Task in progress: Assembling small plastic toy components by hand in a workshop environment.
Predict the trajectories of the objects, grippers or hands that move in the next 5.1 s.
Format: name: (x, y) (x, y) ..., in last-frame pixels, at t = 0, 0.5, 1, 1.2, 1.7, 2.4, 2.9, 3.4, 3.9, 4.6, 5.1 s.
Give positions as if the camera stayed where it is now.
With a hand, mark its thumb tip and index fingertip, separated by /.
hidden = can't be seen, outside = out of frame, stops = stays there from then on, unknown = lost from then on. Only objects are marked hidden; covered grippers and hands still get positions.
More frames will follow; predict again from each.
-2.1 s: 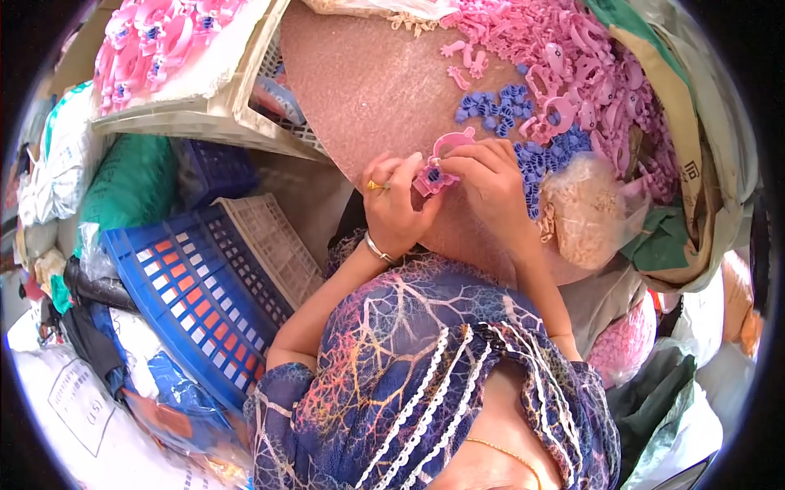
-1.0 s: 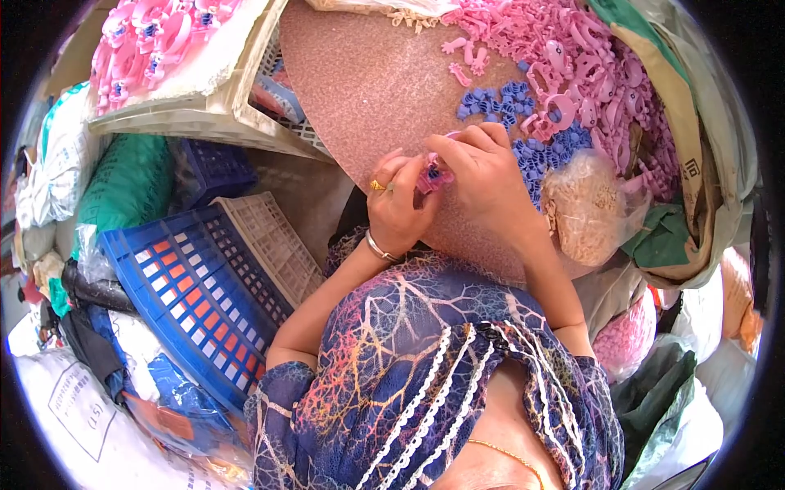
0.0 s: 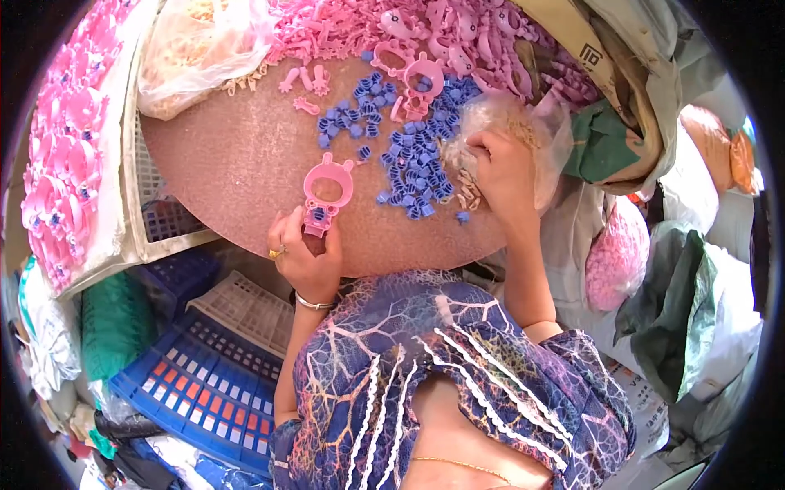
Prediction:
pink bunny-shaped toy frame: (325, 196) (324, 197) (323, 198) (331, 192) (335, 191) (339, 184) (339, 194) (324, 195) stops
left hand: (328, 219)/(299, 206) (328, 221)/(299, 207) (326, 221)/(298, 208) (332, 218)/(305, 203) (338, 221)/(308, 208) (341, 220)/(314, 211) (341, 223)/(317, 217) (344, 225)/(315, 220) (345, 224)/(316, 221) stops
right hand: (470, 146)/(470, 143) (467, 160)/(459, 139) (471, 156)/(466, 144) (453, 151)/(454, 145) (348, 217)/(348, 204) (341, 224)/(352, 214) (339, 224)/(353, 216) (341, 219)/(325, 192) (347, 218)/(334, 200) (344, 216)/(335, 198) (345, 214)/(344, 196)

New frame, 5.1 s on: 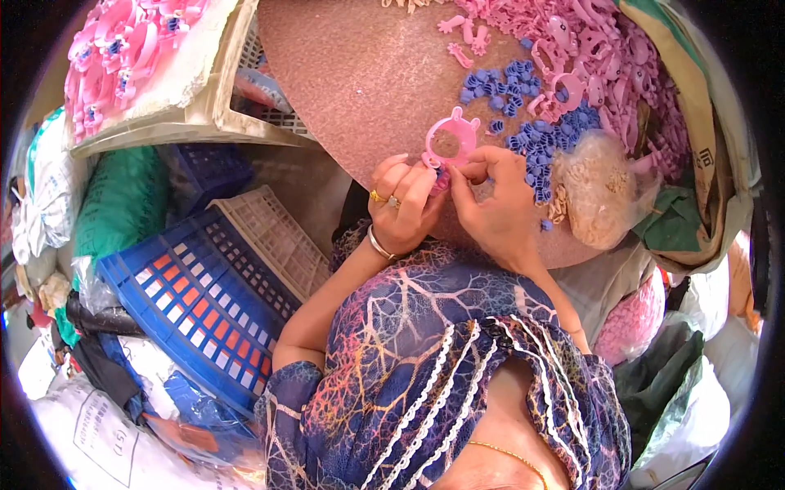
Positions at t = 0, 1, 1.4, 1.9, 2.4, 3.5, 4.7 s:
pink bunny-shaped toy frame: (448, 147) (447, 148) (452, 154) (456, 156) (461, 156) (396, 180) (436, 155)
blue striped toy piece: (438, 173) (436, 171) (437, 174) (435, 181) hidden (391, 193) (420, 170)
left hand: (444, 182)/(435, 170) (451, 186)/(423, 162) (445, 186)/(432, 169) (445, 195)/(435, 181) (436, 191)/(449, 174) (381, 191)/(361, 205) (435, 173)/(418, 150)
right hand: (455, 173)/(469, 156) (478, 157)/(501, 131) (468, 168)/(501, 132) (449, 177)/(494, 120) (459, 186)/(477, 128) (392, 165)/(392, 134) (528, 103)/(530, 87)

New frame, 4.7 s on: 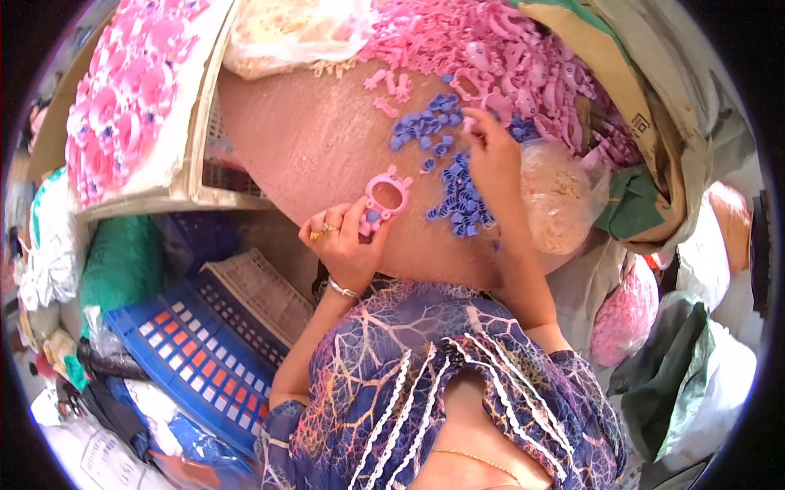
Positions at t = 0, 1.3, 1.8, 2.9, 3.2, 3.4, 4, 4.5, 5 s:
pink bunny-shaped toy frame: (384, 201) (396, 196) (396, 200) (391, 193) (390, 203) (391, 202) (395, 200) stops
blue striped toy piece: (372, 217) (386, 214) hidden (381, 210) (383, 211) stops
pink toy shell half: (471, 124) hidden hidden (399, 145) (383, 187) (385, 187) (388, 182) (387, 187) (391, 187)
right hand: (462, 134)/(461, 118) (408, 203)/(411, 212) (400, 208)/(417, 201) (391, 151)/(393, 143) (387, 192)/(383, 180) (384, 196)/(380, 185) (382, 190)/(391, 179) (391, 195)/(394, 185) (387, 195)/(406, 181)

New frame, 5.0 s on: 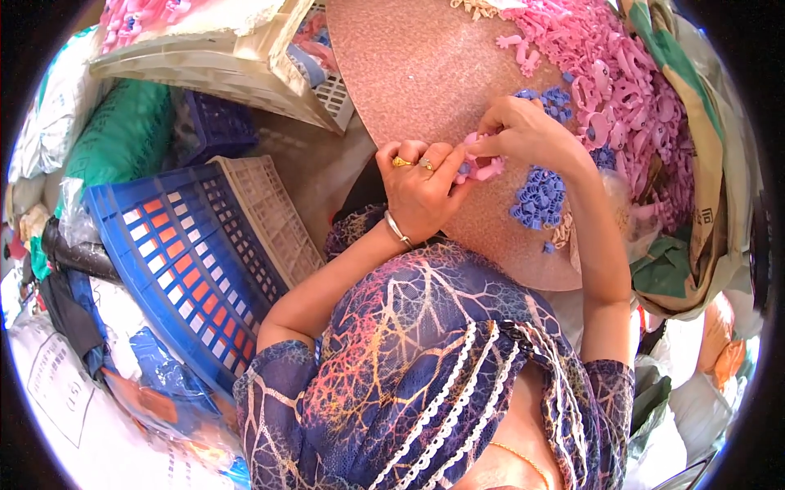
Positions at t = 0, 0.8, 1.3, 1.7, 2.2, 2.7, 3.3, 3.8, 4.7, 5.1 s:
pink bunny-shaped toy frame: (480, 163) (448, 173) (455, 163) (459, 115) outside outside stops
blue striped toy piece: (465, 169) (457, 164) (453, 160) (376, 94) (201, 1) (225, 0) stops
pink bunny-shaped toy frame: (595, 131) (595, 131) (595, 131) (595, 131) (595, 131) (595, 131) (595, 131) (587, 124) (476, 154) (491, 145)
blue striped toy piece: hidden hidden hidden hidden hidden hidden hidden hidden (538, 130) (471, 164)
pink toy shell half: (475, 147) hidden hidden (462, 116) outside outside stops
left hand: (468, 179)/(465, 152) (451, 175)/(447, 156) (447, 171)/(447, 145) (417, 125)/(416, 111) (167, 4)/(195, 31) (174, 9)/(173, 36) (454, 196)/(457, 187) (462, 190)/(469, 175) (463, 179)/(461, 144) (457, 179)/(461, 156)
right hand: (472, 153)/(492, 148) (456, 95)/(457, 65) (484, 86)/(486, 60) (549, 119)/(551, 106) (534, 121)/(529, 112) (524, 122)/(520, 112) (563, 124)/(570, 117) (565, 117)/(608, 107) (528, 136)/(535, 115) (456, 178)/(475, 156)

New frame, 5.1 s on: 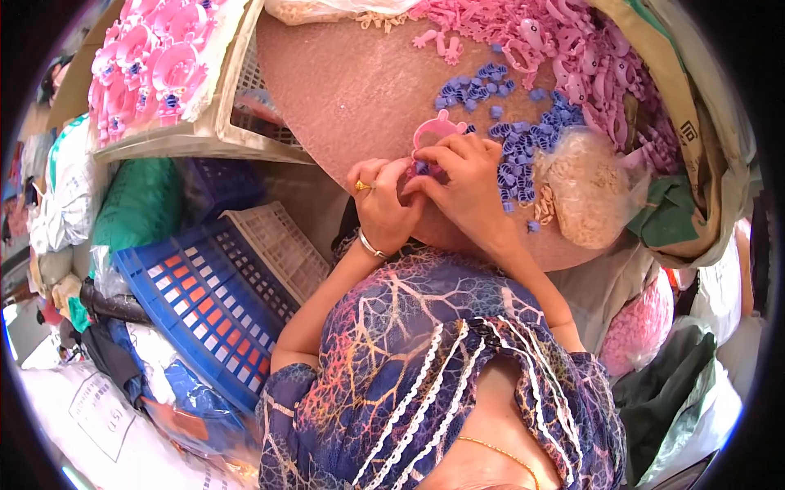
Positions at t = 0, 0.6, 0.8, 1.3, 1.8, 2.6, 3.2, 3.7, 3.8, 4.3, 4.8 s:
right hand: (412, 184)/(423, 158) (423, 175)/(425, 166) (426, 166)/(427, 156) (488, 167)/(486, 155) (546, 197)/(543, 188) (541, 195)/(542, 187) (458, 174)/(451, 154) (457, 180)/(450, 164) (459, 175)/(453, 163) (454, 174)/(460, 164) (444, 187)/(453, 168)

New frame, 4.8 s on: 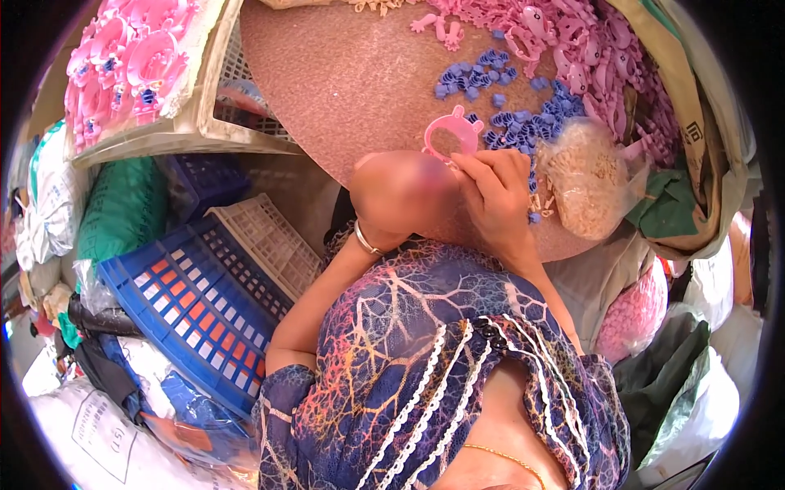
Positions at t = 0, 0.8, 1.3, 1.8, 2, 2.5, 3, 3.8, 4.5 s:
small beige toy limbs: (454, 164) (455, 168) (449, 174) hidden hidden hidden hidden hidden (472, 117)
left hand: (432, 179)/(423, 161) (438, 186)/(424, 168) (434, 187)/(429, 181) (431, 187)/(426, 184) (432, 184)/(423, 185) (433, 186)/(422, 187) (428, 187)/(423, 185) (431, 177)/(421, 158) (429, 178)/(418, 157)
right hand: (446, 178)/(456, 159) (450, 181)/(462, 161) (446, 185)/(460, 176) (442, 190)/(453, 179) (441, 189)/(454, 177) (442, 182)/(452, 169) (436, 174)/(451, 158) (446, 81)/(453, 73) (470, 116)/(461, 104)

